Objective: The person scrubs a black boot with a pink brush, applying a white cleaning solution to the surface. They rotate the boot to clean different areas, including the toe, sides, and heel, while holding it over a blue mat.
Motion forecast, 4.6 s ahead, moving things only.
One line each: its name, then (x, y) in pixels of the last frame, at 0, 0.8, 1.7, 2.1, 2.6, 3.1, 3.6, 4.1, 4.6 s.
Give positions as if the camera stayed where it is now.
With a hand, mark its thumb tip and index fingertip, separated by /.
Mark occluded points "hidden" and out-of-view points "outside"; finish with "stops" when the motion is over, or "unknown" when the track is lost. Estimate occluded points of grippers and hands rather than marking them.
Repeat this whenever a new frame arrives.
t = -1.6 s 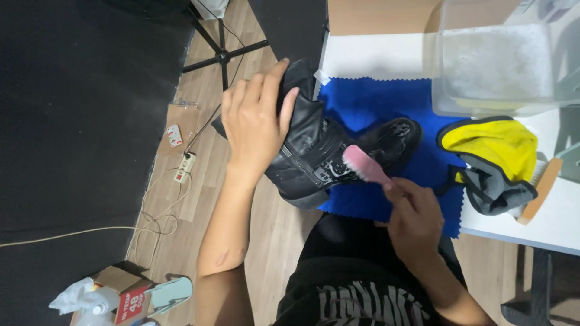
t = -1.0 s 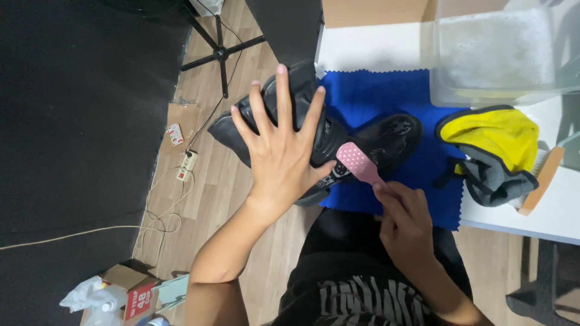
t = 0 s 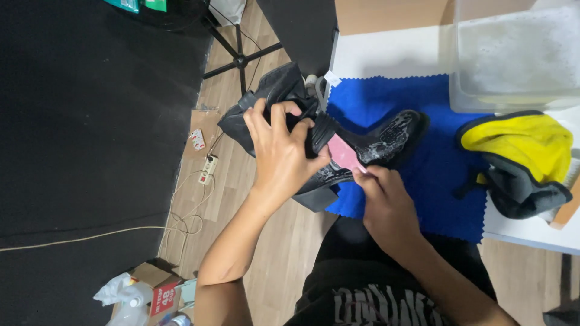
black leather boot: (322, 138) (325, 156) (328, 163) (329, 164) (329, 161) (327, 161) (331, 166) (338, 170) (340, 158)
pink brush: (346, 156) (361, 176) (361, 173) (359, 176) (355, 184) (357, 187) (367, 175) (369, 174) (370, 169)
left hand: (323, 145)/(309, 129) (318, 117)/(306, 105) (327, 124)/(312, 111) (328, 128)/(314, 112) (324, 118)/(309, 107) (323, 122)/(308, 116) (333, 121)/(321, 117) (349, 134)/(340, 124) (330, 108)/(322, 112)
right hand: (367, 185)/(356, 177) (372, 189)/(365, 178) (374, 190)/(368, 184) (370, 192)/(366, 194) (358, 209)/(361, 208) (358, 214)/(360, 209) (371, 203)/(372, 197) (373, 193)/(378, 183) (380, 184)/(382, 182)

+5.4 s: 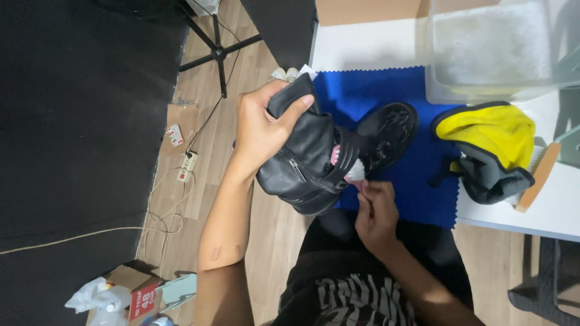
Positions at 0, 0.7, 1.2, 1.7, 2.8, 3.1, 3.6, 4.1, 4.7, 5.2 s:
black leather boot: (324, 149) (325, 156) (343, 161) (334, 164) (340, 131) (340, 125) (328, 119) (326, 112) (326, 115) (338, 115)
pink brush: (352, 176) (363, 189) (436, 178) (482, 180) (477, 183) (380, 178) (367, 179) (366, 181) (365, 173) (370, 159)
left hand: (309, 96)/(302, 98) (316, 115)/(308, 109) (357, 178)/(351, 168) (294, 153)/(319, 151) (300, 109)/(320, 120) (311, 161)/(301, 122) (299, 130)/(294, 124) (331, 138)/(333, 143) (349, 144)/(325, 151) (351, 136)/(342, 146)
right hand: (361, 192)/(358, 195) (381, 204)/(378, 211) (437, 210)/(450, 203) (474, 217)/(489, 213) (474, 218)/(490, 211) (401, 204)/(402, 195) (386, 207)/(388, 199) (384, 210)/(386, 203) (384, 200)/(384, 193) (377, 180)/(380, 180)

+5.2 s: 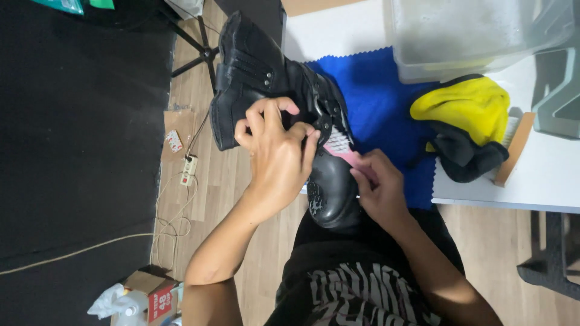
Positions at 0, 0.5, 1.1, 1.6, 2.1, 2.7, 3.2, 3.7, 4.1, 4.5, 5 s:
black leather boot: (299, 109) (295, 111) (292, 109) (286, 115) (293, 124) (287, 126) (285, 129) (290, 124) (288, 121) (294, 115) (305, 117)
pink brush: (343, 149) (334, 137) (330, 133) (329, 149) (333, 148) (322, 153) (321, 155) (324, 159) (331, 156) (335, 166) (418, 187)
left hand: (314, 129)/(308, 139) (306, 128)/(287, 135) (299, 135)/(297, 139) (299, 138)/(297, 140) (328, 117)/(303, 106) (323, 105)/(304, 115) (313, 108)/(310, 112) (333, 118)/(329, 115) (338, 116)/(339, 116) (347, 116)/(348, 110) (352, 128)/(346, 108)
right hand: (353, 170)/(355, 169) (341, 153)/(343, 140) (336, 142)/(335, 133) (337, 164)/(334, 153) (338, 156)/(331, 147) (323, 161)/(318, 157) (319, 170)/(317, 164) (324, 179)/(325, 185) (328, 158)/(330, 167) (338, 174)/(336, 181) (438, 216)/(433, 205)

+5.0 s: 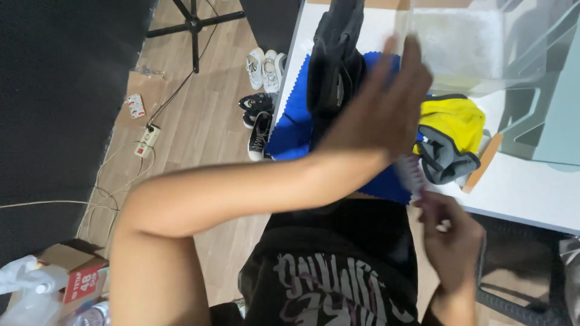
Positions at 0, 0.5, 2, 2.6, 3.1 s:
pink brush: (413, 178) (433, 82) outside (454, 24) (457, 31)
blue cloth mat: (304, 127) (367, 134) (343, 119) stops
left hand: (386, 104)/(387, 82) (296, 132)/(271, 119) (303, 36)/outside (375, 80)/outside (376, 56)/(374, 42)
right hand: (427, 207)/(425, 196) (400, 119)/(438, 86) (370, 22)/outside (470, 43)/(475, 30) (468, 43)/(470, 38)

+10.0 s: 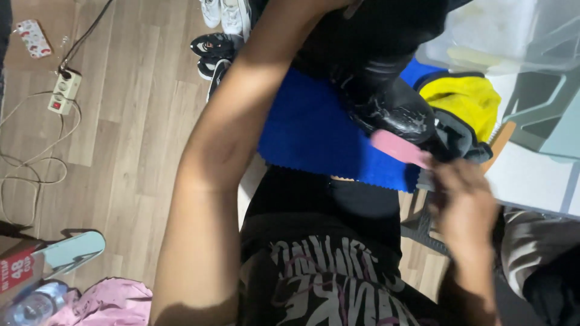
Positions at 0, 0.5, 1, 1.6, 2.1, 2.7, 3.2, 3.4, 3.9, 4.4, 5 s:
black leather boot: hidden hidden (395, 61) (434, 87) (434, 104) (427, 100) (431, 95) (423, 97) (423, 97) (424, 94) (419, 93)
pink brush: (401, 149) (398, 147) (466, 172) (461, 151) (419, 108) (408, 112) (391, 137) (399, 105) (384, 129) (376, 93) (409, 130)
right hand: (439, 200)/(431, 157) (441, 175)/(423, 147) (480, 200)/(485, 185) (454, 189)/(455, 162) (410, 140)/(419, 115) (391, 152)/(409, 125) (382, 179)/(396, 154) (382, 150)/(401, 125) (375, 173)/(391, 145) (359, 135)/(373, 109) (399, 170)/(416, 138)

